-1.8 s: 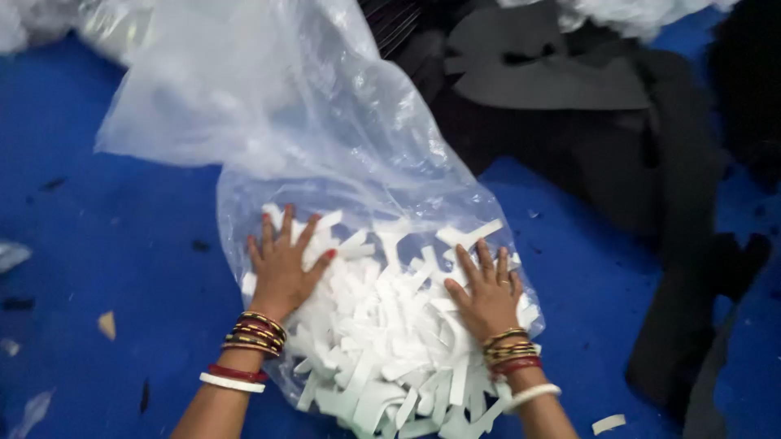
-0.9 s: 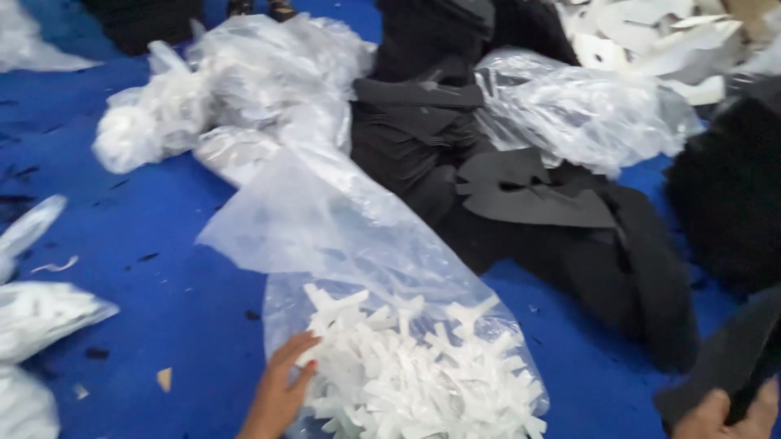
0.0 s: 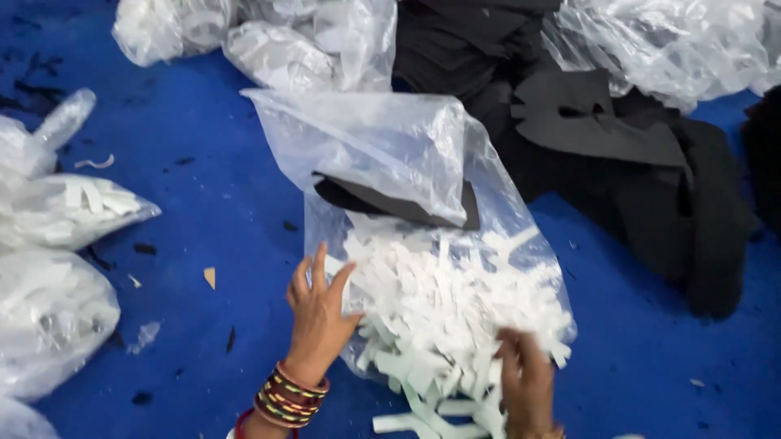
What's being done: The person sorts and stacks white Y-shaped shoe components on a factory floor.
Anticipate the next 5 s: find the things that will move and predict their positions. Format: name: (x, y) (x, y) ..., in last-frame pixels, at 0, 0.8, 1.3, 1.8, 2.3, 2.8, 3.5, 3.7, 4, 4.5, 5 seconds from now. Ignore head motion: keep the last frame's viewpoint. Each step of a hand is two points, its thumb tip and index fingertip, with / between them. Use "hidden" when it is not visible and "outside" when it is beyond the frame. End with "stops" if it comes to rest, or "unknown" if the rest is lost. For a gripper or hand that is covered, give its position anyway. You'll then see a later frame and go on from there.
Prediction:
open clear plastic bag of white pieces: (421, 244) (438, 262) (416, 253) stops
white Y-shaped piece: (421, 423) (421, 423) (432, 417) outside outside outside stops
white Y-shaped piece: hidden (474, 429) outside outside outside outside outside outside outside outside outside
white Y-shaped piece: hidden hidden hidden hidden hidden hidden hidden hidden (518, 428) (500, 396) outside
left hand: (367, 325)/(359, 271) (432, 334)/(432, 291) outside outside outside outside outside outside outside outside outside
right hand: (501, 342)/(498, 332) (492, 369)/(487, 340) outside outside outside outside outside outside outside (493, 403)/(499, 375) outside

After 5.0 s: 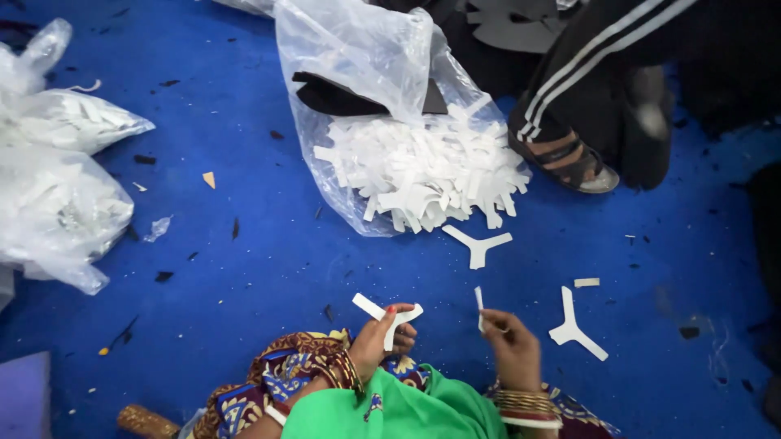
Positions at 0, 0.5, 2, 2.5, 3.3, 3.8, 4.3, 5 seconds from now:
white Y-shaped piece: (389, 318) (391, 322) (386, 325) (394, 327) (409, 330) (403, 318) (398, 323) (363, 297)
white Y-shaped piece: (480, 310) (460, 328) hidden hidden hidden hidden hidden hidden
white Y-shaped piece: (477, 246) (477, 246) (490, 239) (517, 267) (443, 326) (413, 308) hidden hidden
bunch of white Y-shaped pieces: hidden hidden hidden hidden hidden hidden (462, 184) (466, 280)
right hand: (486, 325)/(485, 313) (485, 336)/(479, 319) (486, 258)/(494, 247) (494, 277)/(491, 266) (455, 324)/(452, 309) (425, 315)/(427, 304) (455, 194)/(448, 164) (478, 325)/(477, 313)

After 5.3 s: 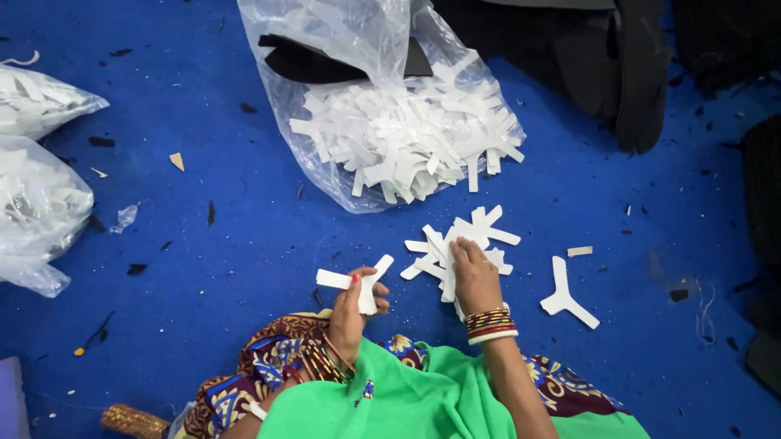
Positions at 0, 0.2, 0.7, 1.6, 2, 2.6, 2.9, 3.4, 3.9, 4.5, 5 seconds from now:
white Y-shaped piece: (362, 283) (365, 283) (369, 283) (372, 285) (375, 288) (373, 285) (372, 290) (371, 290) (371, 290) (367, 290) (378, 292)
white Y-shaped piece: (461, 250) (458, 263) (565, 297) (567, 298) hidden hidden hidden hidden hidden hidden hidden
white Y-shaped piece: hidden hidden hidden (462, 286) (573, 299) (573, 299) hidden hidden hidden hidden hidden
white Y-shaped piece: hidden hidden hidden hidden hidden (471, 283) (520, 275) (569, 282) (572, 294) hidden hidden
white Y-shaped piece: hidden hidden hidden hidden (493, 303) (493, 303) (493, 303) (493, 303) (496, 312) (582, 280) (587, 301)
left hand: (354, 276)/(375, 271) (357, 276)/(378, 272) (363, 277)/(381, 270) (371, 282)/(385, 274) (373, 279)/(387, 272) (372, 285)/(386, 277) (374, 287)/(386, 279) (376, 289)/(387, 280) (377, 289)/(386, 280) (374, 290)/(382, 279) (385, 292)/(394, 282)
right hand: (455, 264)/(452, 244) (463, 270)/(469, 257) (569, 308)/(564, 312) (482, 294)/(481, 286) (606, 322)/(642, 316) (509, 285)/(510, 274) (528, 293)/(530, 277) (583, 301)/(585, 285) (475, 308)/(488, 288) (592, 289)/(601, 279) (450, 317)/(469, 280)

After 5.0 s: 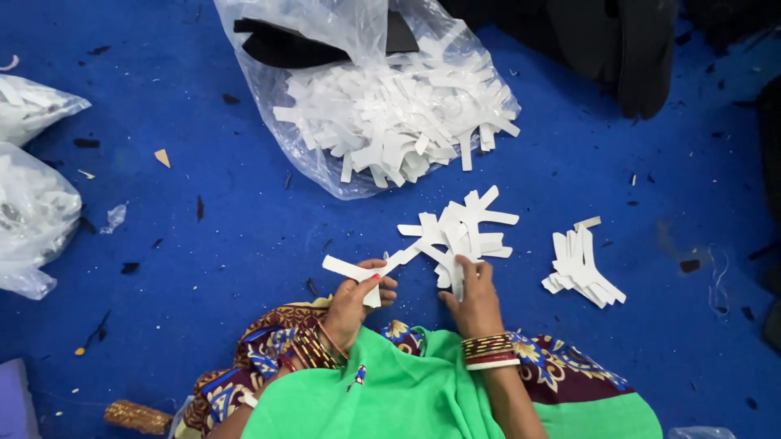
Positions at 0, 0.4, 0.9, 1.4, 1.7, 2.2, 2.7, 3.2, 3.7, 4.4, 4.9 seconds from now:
white Y-shaped piece: (369, 277) (382, 275) (385, 292) (374, 283) (374, 282) (384, 287) (376, 285) stops
white Y-shaped piece: (453, 266) (450, 279) (401, 285) hidden hidden hidden hidden hidden hidden hidden hidden
white Y-shaped piece: hidden hidden (456, 255) (461, 271) (472, 300) (412, 295) (477, 263) (580, 266) hidden hidden hidden
white Y-shaped piece: hidden hidden hidden hidden hidden hidden hidden (475, 239) (466, 239) (468, 229) (508, 248)
left hand: (376, 276)/(384, 265) (378, 269)/(395, 260) (376, 284)/(402, 283) (380, 281)/(389, 275) (380, 281)/(389, 273) (395, 289)/(410, 283) (377, 283)/(396, 279) (382, 283)/(400, 284) (383, 280)/(401, 281) (378, 279)/(398, 278) (377, 277)/(397, 278)
right hand: (443, 296)/(460, 257) (474, 293)/(465, 279) (412, 286)/(416, 269) (449, 278)/(472, 272) (469, 298)/(472, 296) (410, 293)/(415, 289) (484, 262)/(489, 257) (572, 271)/(660, 287) (455, 255)/(471, 236) (462, 229)/(486, 228) (531, 257)/(533, 246)

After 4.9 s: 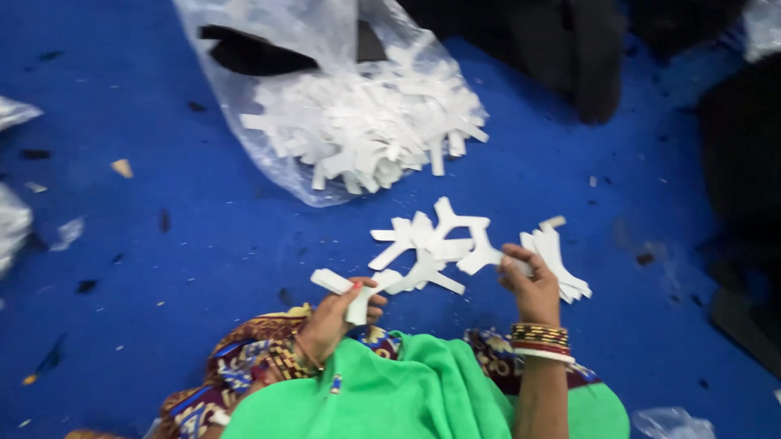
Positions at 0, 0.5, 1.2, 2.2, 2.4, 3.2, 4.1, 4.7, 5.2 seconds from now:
white Y-shaped piece: (483, 252) (551, 268) hidden hidden hidden hidden hidden hidden hidden
white Y-shaped piece: (426, 270) (426, 270) (530, 263) (534, 260) hidden hidden hidden hidden hidden
white Y-shaped piece: (448, 221) (448, 221) (448, 221) (517, 259) (541, 267) hidden hidden hidden hidden
white Y-shaped piece: hidden hidden hidden (433, 253) (433, 253) (441, 265) (355, 288) hidden hidden
white Y-shaped piece: hidden hidden hidden hidden hidden (427, 250) (431, 249) (547, 265) (549, 268)
right hand: (506, 261)/(507, 249) (486, 273)/(489, 265) (539, 268)/(539, 254) (542, 271)/(542, 261) (562, 285)/(585, 274) (434, 280)/(445, 275) (424, 268)/(435, 248) (573, 282)/(564, 260) (413, 273)/(433, 251)

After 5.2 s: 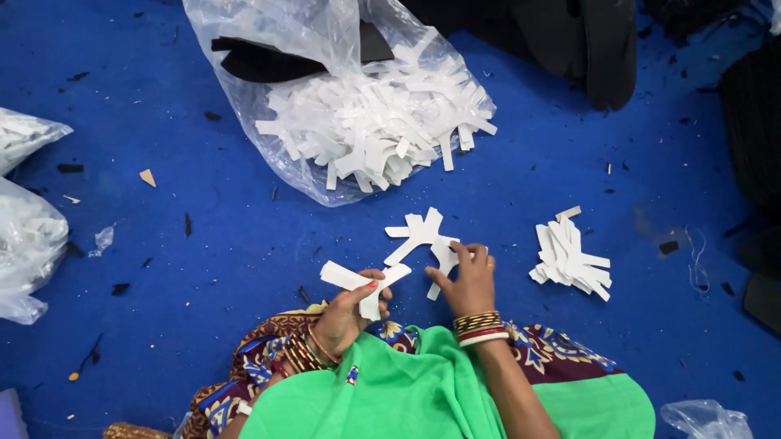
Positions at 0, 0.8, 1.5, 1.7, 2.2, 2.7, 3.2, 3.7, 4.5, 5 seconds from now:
white Y-shaped piece: (369, 287) (362, 286) (353, 283) (364, 287) (365, 288) (365, 285) (365, 280) (376, 278) (353, 269) (352, 268)
white Y-shaped piece: (445, 257) (371, 291) (355, 283) hidden hidden hidden hidden hidden hidden hidden
white Y-shaped piece: (421, 232) (421, 232) (453, 254) (482, 270) (562, 261) hidden hidden hidden hidden hidden
white Y-shaped piece: hidden (422, 236) (422, 236) (422, 236) (422, 234) (431, 239) (435, 256) (377, 276) hidden hidden
bunch of white Y-shaped pieces: hidden hidden hidden hidden hidden hidden hidden (389, 150) (422, 214) (424, 225)
left hand: (373, 284)/(383, 276) (356, 277)/(376, 267) (345, 273)/(367, 276) (346, 271)/(379, 273) (359, 280)/(377, 276) (370, 287)/(374, 283) (373, 294)/(382, 261) (369, 274)/(385, 266) (345, 267)/(357, 258) (341, 262)/(356, 254)
right hand: (431, 269)/(450, 246) (391, 310)/(377, 300) (475, 258)/(476, 245) (478, 248)/(481, 224) (407, 243)/(403, 227) (430, 249)/(427, 226) (446, 251)/(450, 246) (396, 215)/(418, 186) (455, 248)/(428, 221) (435, 250)/(438, 228)

